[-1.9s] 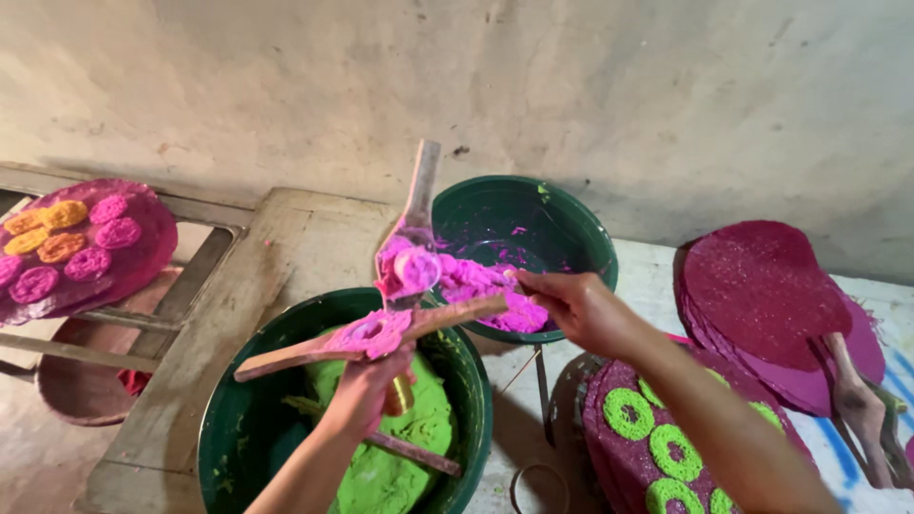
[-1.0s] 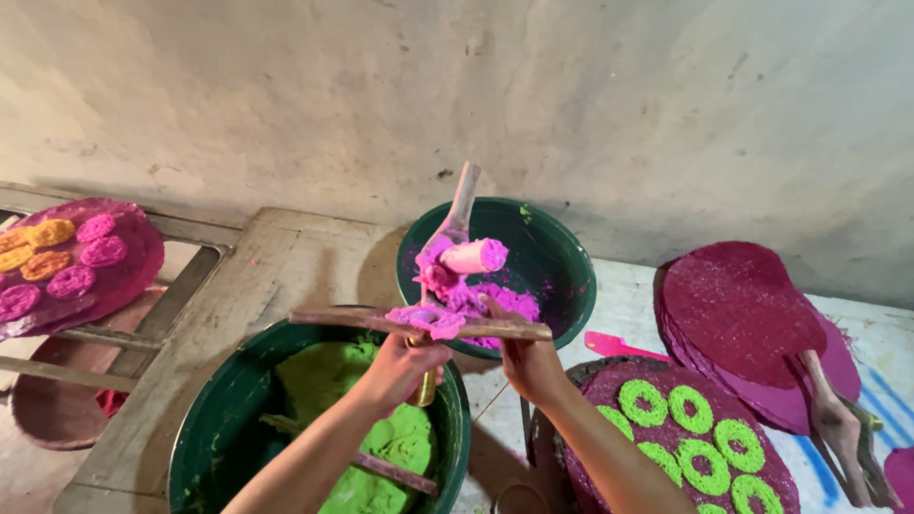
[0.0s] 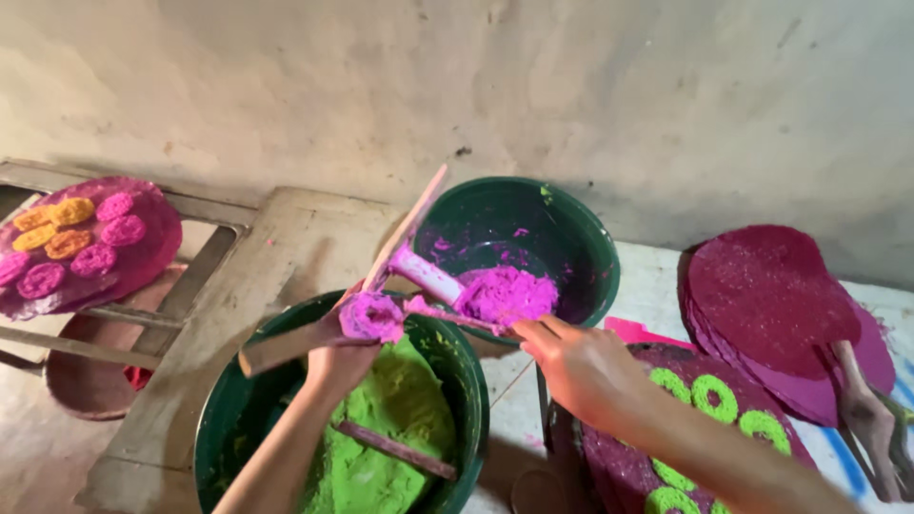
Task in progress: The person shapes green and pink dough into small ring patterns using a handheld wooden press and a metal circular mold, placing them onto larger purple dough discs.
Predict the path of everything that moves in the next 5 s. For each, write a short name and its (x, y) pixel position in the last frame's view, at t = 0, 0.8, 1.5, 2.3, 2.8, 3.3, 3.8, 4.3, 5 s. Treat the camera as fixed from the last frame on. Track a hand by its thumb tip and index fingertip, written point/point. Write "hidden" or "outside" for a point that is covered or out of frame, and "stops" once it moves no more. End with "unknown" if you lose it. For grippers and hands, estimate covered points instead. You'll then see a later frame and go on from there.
wooden dough press with pink residue: (380, 296) (396, 274) (406, 275) (407, 220) (395, 209) (451, 290) (441, 316) (400, 281) (392, 268)
wooden spatula with pink dough: (493, 327) (470, 309) (470, 323) (478, 268) (498, 276) (525, 292) (530, 318) (462, 279) (454, 338)
left hand: (402, 319)/(394, 285) (407, 304)/(393, 277) (401, 290)/(369, 241) (428, 246)/(420, 236) (417, 230)/(400, 214) (465, 324)/(456, 284) (454, 353)/(442, 315) (412, 303)/(391, 265) (404, 287)/(371, 241)
right hand: (536, 355)/(515, 330) (480, 341)/(469, 321) (507, 316)/(486, 314) (495, 270)/(489, 270) (514, 285)/(503, 278) (507, 316)/(502, 306) (506, 345)/(503, 331) (490, 315)/(472, 280) (472, 351)/(462, 326)

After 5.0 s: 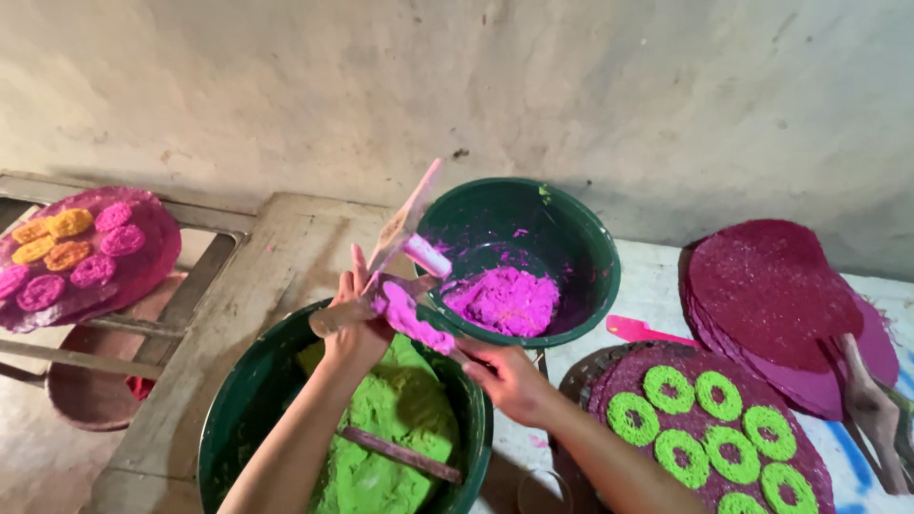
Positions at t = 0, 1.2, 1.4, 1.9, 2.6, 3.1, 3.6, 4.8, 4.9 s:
wooden dough press with pink residue: (387, 278) (622, 508) outside (769, 457) (738, 461) (771, 431) (744, 399) (705, 366) (742, 386)
wooden spatula with pink dough: (451, 348) (499, 294) stops
left hand: (400, 298)/(365, 252) outside/(595, 483) outside (654, 406)/(716, 342) (627, 365)/(652, 372) (657, 343)/(684, 341) (638, 310)/(661, 317) (602, 279)/(644, 270) (643, 293)/(684, 280)
right hand: (470, 360)/(459, 335) outside outside (822, 497)/(758, 507) (808, 502)/outside (849, 469)/(805, 505) (799, 426)/(789, 467) (757, 393)/(713, 417) (810, 415)/(749, 437)

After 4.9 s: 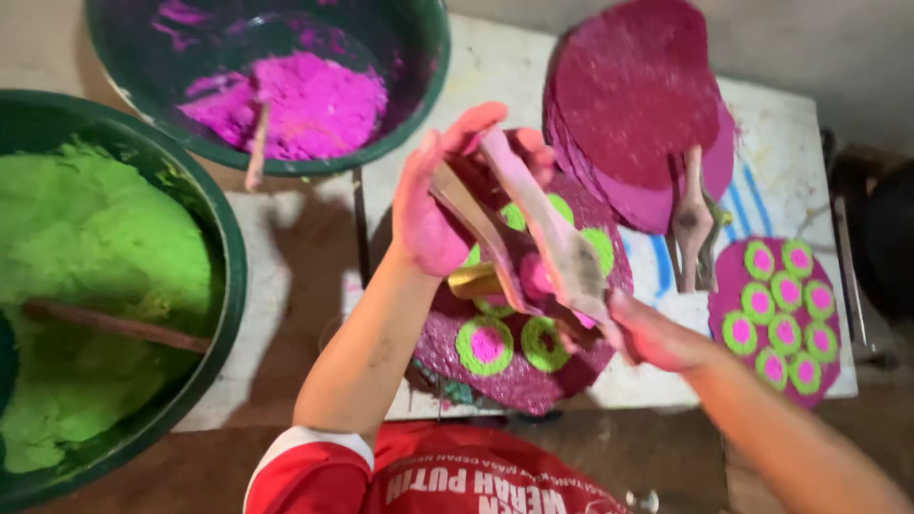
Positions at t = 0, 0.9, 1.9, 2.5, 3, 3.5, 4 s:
wooden dough press with pink residue: (550, 267) (591, 321) (580, 230) (524, 185) (571, 184) (576, 197) (617, 223)
left hand: (424, 144)/(492, 125) (538, 219)/(552, 235) (521, 114)/(534, 129) (441, 80)/(454, 96) (496, 64)/(517, 85) (501, 94)/(517, 117) (555, 112)/(570, 130)
right hand: (617, 290)/(559, 306) (640, 351)/(612, 379) (625, 255)/(594, 287) (565, 200)/(552, 233) (620, 203)/(597, 239) (613, 213)/(600, 239) (660, 244)/(645, 283)

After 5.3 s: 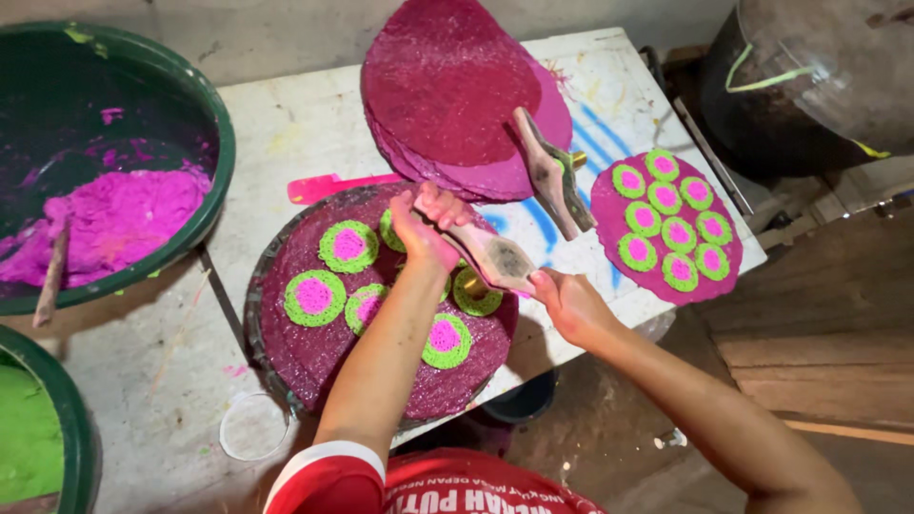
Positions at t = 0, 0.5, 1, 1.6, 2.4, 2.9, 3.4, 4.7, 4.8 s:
wooden dough press with pink residue: (497, 260) (509, 273) (552, 264) (609, 290) (563, 278) stops
dark purple disc with nine green dough rings: (393, 297) (393, 297) (393, 297) (393, 297) (393, 297) (393, 297) (429, 281) (633, 131) (633, 131)
left hand: (413, 192)/(426, 207) (419, 211)/(449, 218) (466, 303)/(474, 270) (437, 317)/(450, 286) (301, 349)/(288, 342) (285, 337)/(272, 334) (332, 265)/(322, 261) (363, 271)/(350, 252) (307, 322)/(288, 306)
right hand: (539, 274)/(537, 289) (548, 283)/(549, 312) (584, 300)/(560, 324) (609, 333)/(606, 337) (513, 283)/(522, 268) (479, 245)/(488, 238) (527, 203)/(529, 202) (599, 253)/(597, 236) (593, 220)/(611, 195)

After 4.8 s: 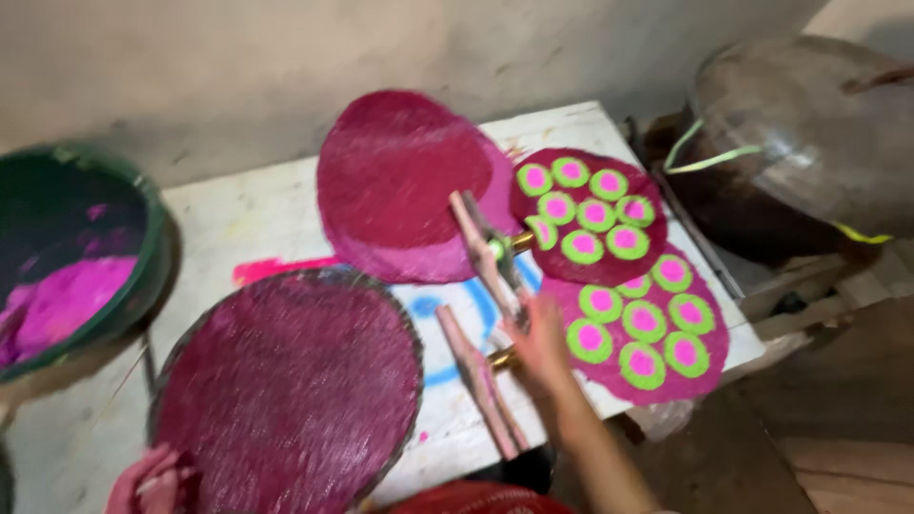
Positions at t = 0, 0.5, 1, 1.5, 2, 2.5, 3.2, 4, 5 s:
wooden dough press with green residue: (493, 256) (485, 252) (419, 279) (260, 399) (174, 425) (199, 412) (253, 402) (402, 380) outside
thin circular ring mold: (157, 505) (157, 505) outside outside outside outside outside (182, 394) (251, 345)
left hand: (169, 439)/(158, 419) outside outside (83, 464)/(93, 421) outside (33, 432)/(53, 435) (74, 469)/(106, 424) (220, 439)/(151, 361) outside
right hand: (496, 326)/(517, 298) (498, 313)/(509, 292) (388, 369)/(387, 340) (274, 449)/(285, 447) (174, 426)/(255, 442) (186, 420)/(261, 419) (280, 388)/(327, 420) (404, 446)/(402, 448) outside

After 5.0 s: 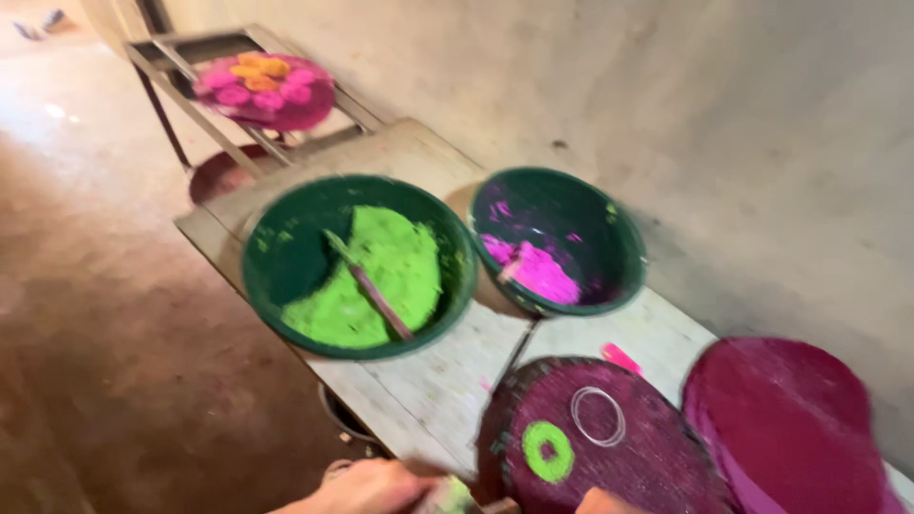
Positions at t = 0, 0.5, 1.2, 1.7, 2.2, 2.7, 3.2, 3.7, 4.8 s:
wooden dough press with green residue: (457, 498) (286, 259) (274, 237) (257, 197) (312, 232) (304, 233) (304, 229) (300, 227) (287, 208)
wooden spatula with green dough: (367, 286) (367, 286) (366, 284) (355, 280) (377, 221) (386, 200) (395, 204) (379, 205) (407, 204)
left hand: (412, 507)/(434, 491) (272, 299)/(288, 297) (286, 235)/(287, 219) (279, 204)/(270, 180) (310, 257)/(321, 215) (310, 250)/(321, 222) (304, 246)/(320, 220) (297, 244)/(315, 202) (295, 232)/(303, 183)
right hand: (608, 501)/(603, 466) (359, 231)/(353, 195) (379, 298)/(369, 289) (360, 286)/(350, 275) (341, 233)/(339, 228) (359, 219)/(348, 205) (366, 226)/(360, 214) (341, 216)/(340, 201) (365, 216)/(366, 211)

